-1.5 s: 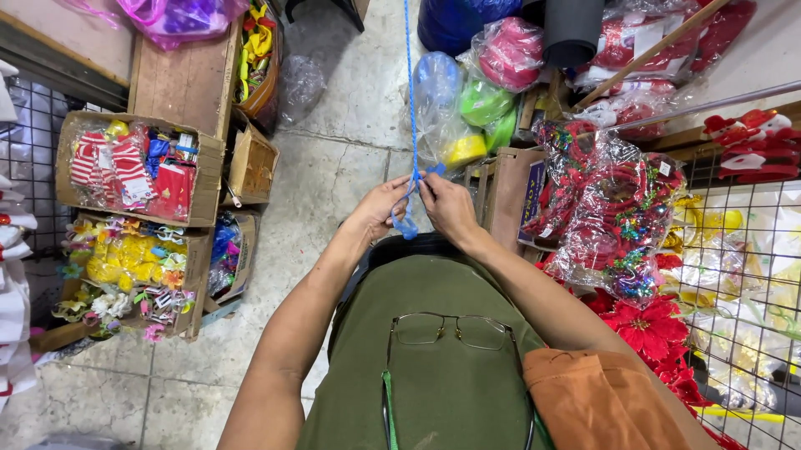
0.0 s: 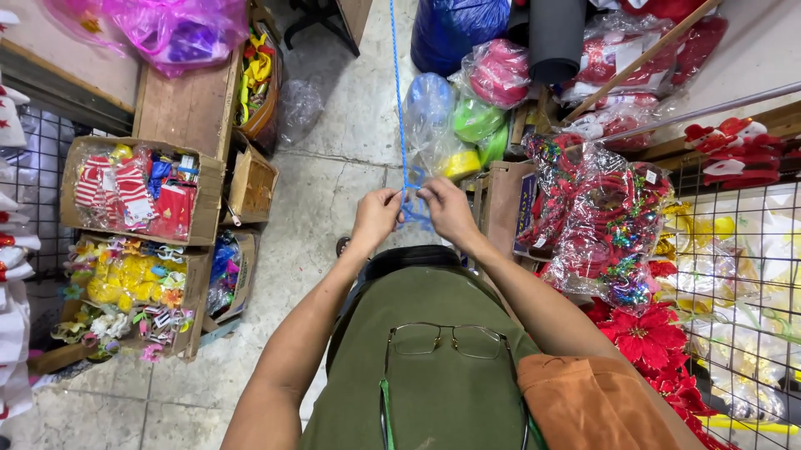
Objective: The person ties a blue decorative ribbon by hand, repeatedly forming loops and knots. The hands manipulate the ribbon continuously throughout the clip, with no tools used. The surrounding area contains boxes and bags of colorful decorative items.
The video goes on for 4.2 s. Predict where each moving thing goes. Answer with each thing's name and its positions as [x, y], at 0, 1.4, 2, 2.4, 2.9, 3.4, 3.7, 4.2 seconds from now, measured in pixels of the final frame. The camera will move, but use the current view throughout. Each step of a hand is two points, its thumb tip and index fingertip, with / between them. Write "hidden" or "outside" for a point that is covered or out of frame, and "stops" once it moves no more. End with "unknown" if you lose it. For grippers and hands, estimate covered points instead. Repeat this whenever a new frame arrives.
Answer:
blue braided ribbon: [405, 179] [415, 193] [409, 191] [417, 191] [412, 191] [434, 193] [431, 198] [421, 201]
left hand: [401, 194]/[408, 198] [419, 205]/[425, 206] [404, 208]/[401, 212] [396, 195]/[400, 201] [404, 205]/[409, 212] [428, 203]/[423, 204] [428, 206]/[435, 202] [413, 215]/[413, 219]
right hand: [420, 189]/[417, 192] [418, 216]/[421, 215] [415, 203]/[407, 197] [427, 207]/[425, 211] [433, 194]/[425, 203] [440, 201]/[438, 207] [438, 214]/[439, 217] [425, 212]/[414, 205]

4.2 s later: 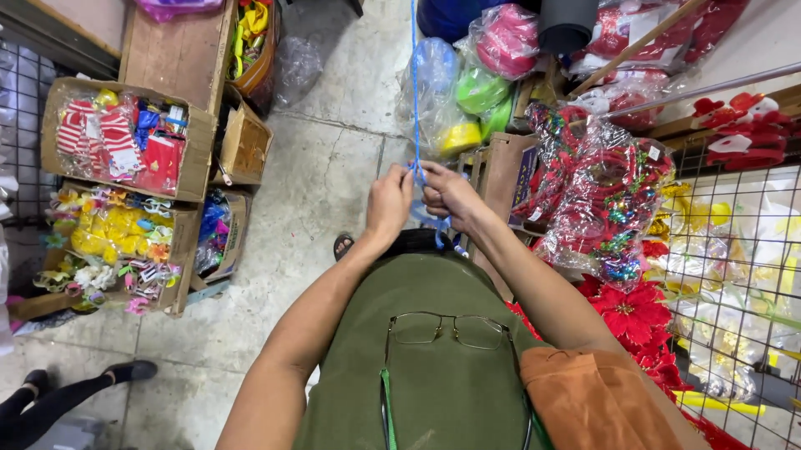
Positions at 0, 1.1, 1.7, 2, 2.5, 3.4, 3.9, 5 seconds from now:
blue braided ribbon: [417, 160] [400, 172] [396, 175] [392, 170] [402, 172] [400, 178] [407, 183] [400, 178]
left hand: [408, 174]/[408, 179] [399, 182]/[395, 185] [402, 178]/[407, 181] [387, 180]/[383, 189] [388, 179]/[382, 179] [393, 195]/[393, 196] [403, 193]/[411, 187] [407, 192]/[412, 191]
right hand: [420, 171]/[409, 163] [399, 179]/[395, 169] [400, 187]/[402, 189] [391, 187]/[387, 179] [408, 184]/[407, 185] [400, 184]/[395, 181] [408, 196]/[412, 192] [402, 199]/[403, 195]

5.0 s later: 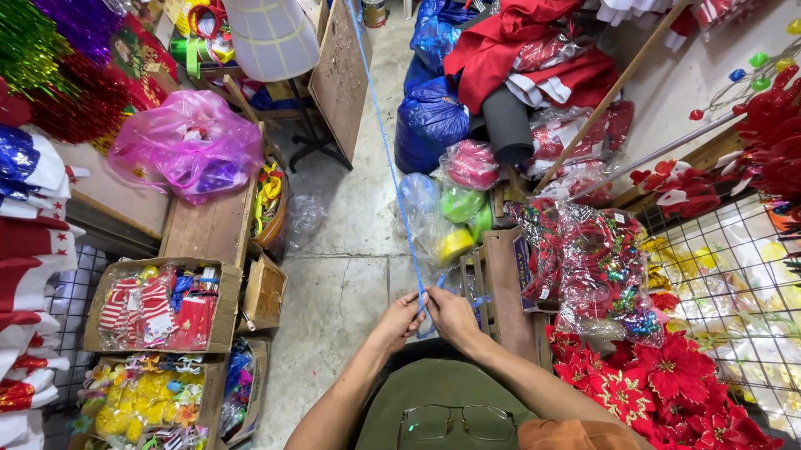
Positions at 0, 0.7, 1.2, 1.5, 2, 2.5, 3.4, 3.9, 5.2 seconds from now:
blue braided ribbon: [419, 283] [417, 282] [420, 296] [415, 293] [418, 287] [421, 291] [419, 302] [407, 308] [439, 292]
left hand: [428, 294]/[431, 293] [422, 303]/[418, 308] [425, 302]/[429, 304] [419, 303]/[423, 302] [412, 304]/[412, 314] [402, 290]/[410, 298] [416, 316]/[417, 316] [412, 313]/[418, 314] [435, 304]/[441, 307]
right hand: [426, 300]/[425, 297] [423, 299]/[422, 300] [428, 309]/[428, 305] [427, 309]/[429, 309] [442, 293]/[435, 294] [430, 306]/[427, 311] [421, 309]/[420, 311] [412, 319]/[414, 315] [463, 292]/[452, 297]

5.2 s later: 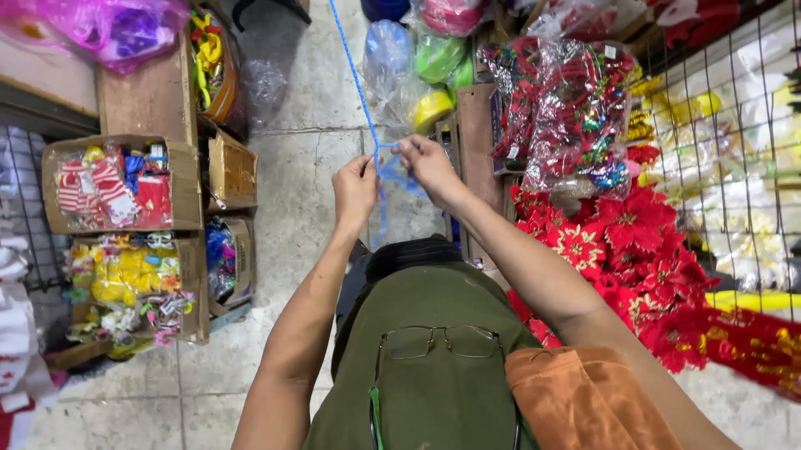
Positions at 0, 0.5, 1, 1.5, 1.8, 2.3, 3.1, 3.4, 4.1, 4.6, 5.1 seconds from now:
blue braided ribbon: [377, 145] [390, 154] [384, 160] [382, 163] [387, 156] [383, 156] [393, 159] [390, 166] [385, 170] [389, 164] [384, 173]
left hand: [375, 159]/[383, 164] [382, 160]/[378, 165] [388, 162]/[394, 163] [385, 178]/[386, 182] [369, 159]/[382, 177] [376, 175]/[382, 180] [375, 158]/[386, 157] [394, 174]/[398, 166] [385, 180]/[385, 194] [380, 173]/[393, 172] [382, 187]/[381, 192]
right hand: [403, 143]/[391, 150] [396, 163]/[397, 169] [393, 170]/[395, 170] [386, 169]/[378, 166] [399, 172]/[403, 176] [409, 158]/[400, 159] [400, 170]/[400, 170] [395, 178]/[400, 178] [383, 179]/[378, 172] [401, 178]/[405, 181] [391, 183]/[386, 174]

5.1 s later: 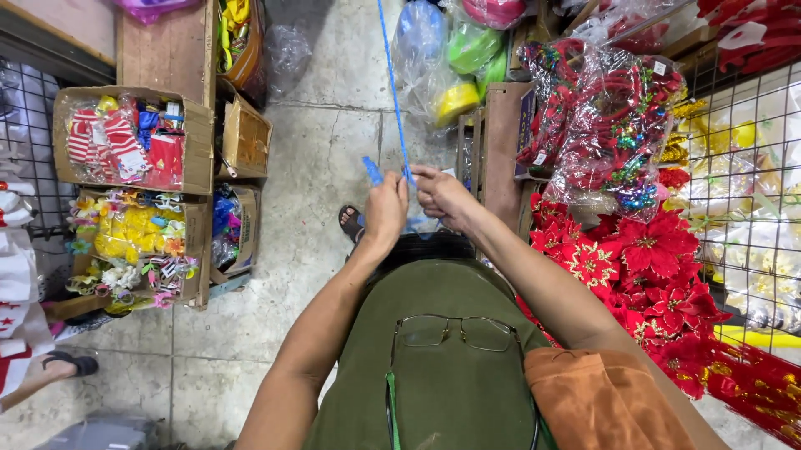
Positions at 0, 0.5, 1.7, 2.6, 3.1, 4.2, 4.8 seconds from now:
left hand: [403, 181]/[401, 186] [389, 174]/[402, 177] [409, 180]/[416, 175] [401, 178]/[405, 184] [404, 183]/[410, 184] [404, 187]/[398, 199] [388, 169]/[403, 184]
right hand: [413, 179]/[408, 169] [419, 185]/[424, 189] [414, 187]/[414, 186] [422, 182]/[424, 189] [426, 183]/[428, 183] [423, 189]/[415, 181] [425, 191]/[423, 197]

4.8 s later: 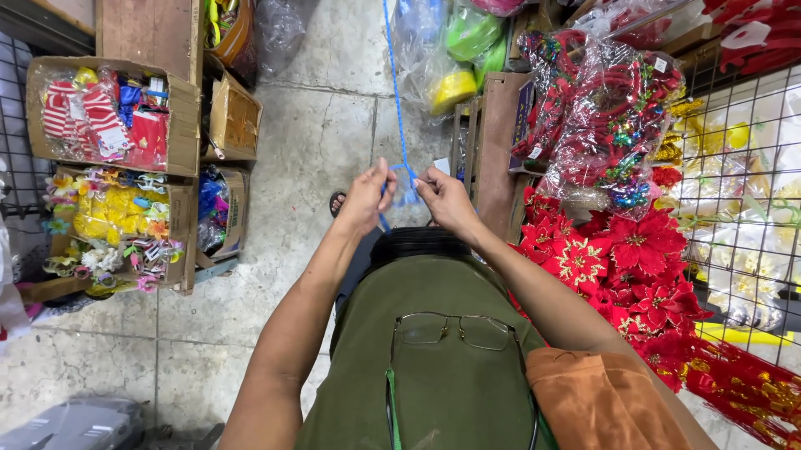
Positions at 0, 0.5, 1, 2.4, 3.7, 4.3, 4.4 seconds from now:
left hand: [381, 159]/[395, 176] [405, 181]/[410, 182] [399, 185]/[395, 194] [402, 184]/[397, 187] [393, 181]/[402, 193] [398, 194]/[398, 202] [401, 196]/[401, 202]
right hand: [418, 184]/[415, 190] [409, 193]/[412, 191] [403, 187]/[396, 178] [415, 188]/[414, 193] [418, 192]/[423, 196] [420, 188]/[414, 191] [403, 197]/[398, 185]

